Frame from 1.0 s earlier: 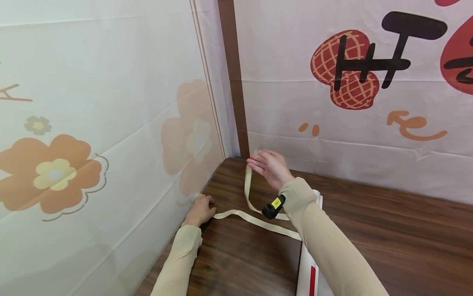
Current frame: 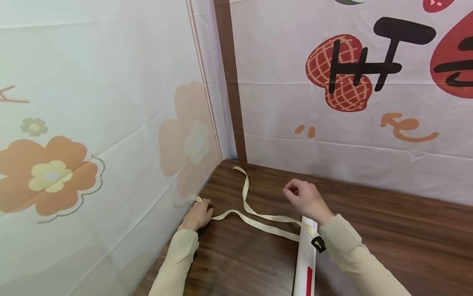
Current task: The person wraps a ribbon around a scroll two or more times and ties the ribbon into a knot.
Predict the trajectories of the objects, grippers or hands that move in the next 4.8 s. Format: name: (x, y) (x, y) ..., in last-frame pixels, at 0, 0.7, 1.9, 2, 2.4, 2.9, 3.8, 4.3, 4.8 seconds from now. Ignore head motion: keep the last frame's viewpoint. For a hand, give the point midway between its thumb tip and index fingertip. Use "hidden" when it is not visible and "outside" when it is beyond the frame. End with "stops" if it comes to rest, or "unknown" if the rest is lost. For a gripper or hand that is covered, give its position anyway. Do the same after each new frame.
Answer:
cream satin ribbon: (275, 229) (279, 231) (281, 232) (281, 230) (278, 225) (278, 221) (304, 226) (308, 228) (311, 232)
left hand: (202, 207) (218, 222) (226, 228) (227, 229) (248, 241) (270, 228) (275, 218) (255, 212) (246, 216)
right hand: (274, 192) (273, 211) (279, 223) (277, 224) (278, 225) (270, 231) (308, 215) (343, 224) (366, 227)

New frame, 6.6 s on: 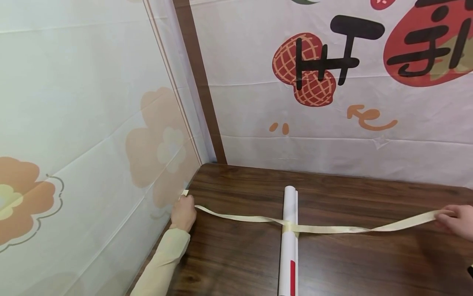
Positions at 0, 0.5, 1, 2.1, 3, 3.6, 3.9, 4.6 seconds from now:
left hand: (181, 205) (185, 208) (215, 208) (274, 220) (277, 227) (282, 222) stops

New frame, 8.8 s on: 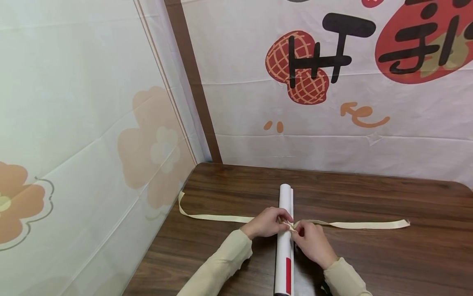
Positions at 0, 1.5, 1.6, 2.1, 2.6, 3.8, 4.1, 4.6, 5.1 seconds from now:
white rolled scroll with red label: (285, 240) (285, 240) (285, 240) (285, 240) (289, 241) (294, 241) stops
left hand: (280, 224) (252, 230) (249, 229) (230, 228) (219, 226) (201, 227) (200, 229) (193, 237) (194, 219)
right hand: (284, 233) (320, 225) (322, 227) (345, 231) (364, 230) (369, 235) (367, 238) (370, 246) (386, 244)

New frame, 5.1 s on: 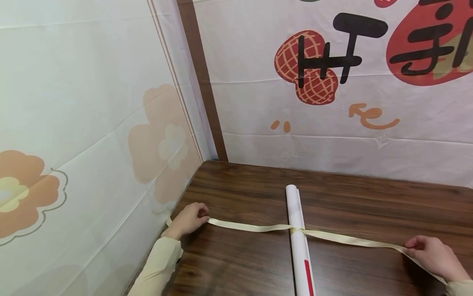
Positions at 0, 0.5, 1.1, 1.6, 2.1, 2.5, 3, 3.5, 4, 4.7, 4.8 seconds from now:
left hand: (200, 215) (244, 215) (272, 219) (270, 229) (264, 241) (277, 234) (284, 224) (284, 221) stops
right hand: (393, 247) (373, 234) (322, 227) (309, 233) (310, 235) (309, 237) (304, 236) (302, 237) (300, 243) (312, 237) (312, 234)

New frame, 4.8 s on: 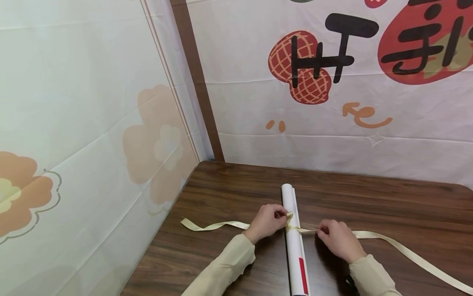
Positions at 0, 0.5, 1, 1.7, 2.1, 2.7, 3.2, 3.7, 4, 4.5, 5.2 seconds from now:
left hand: (279, 217) (279, 218) (278, 218) (278, 215) (277, 218) (265, 224) (253, 231) (240, 238) (233, 237) (223, 233) (225, 250)
right hand: (307, 232) (293, 210) (279, 212) (277, 212) (277, 211) (278, 215) (281, 213) stops

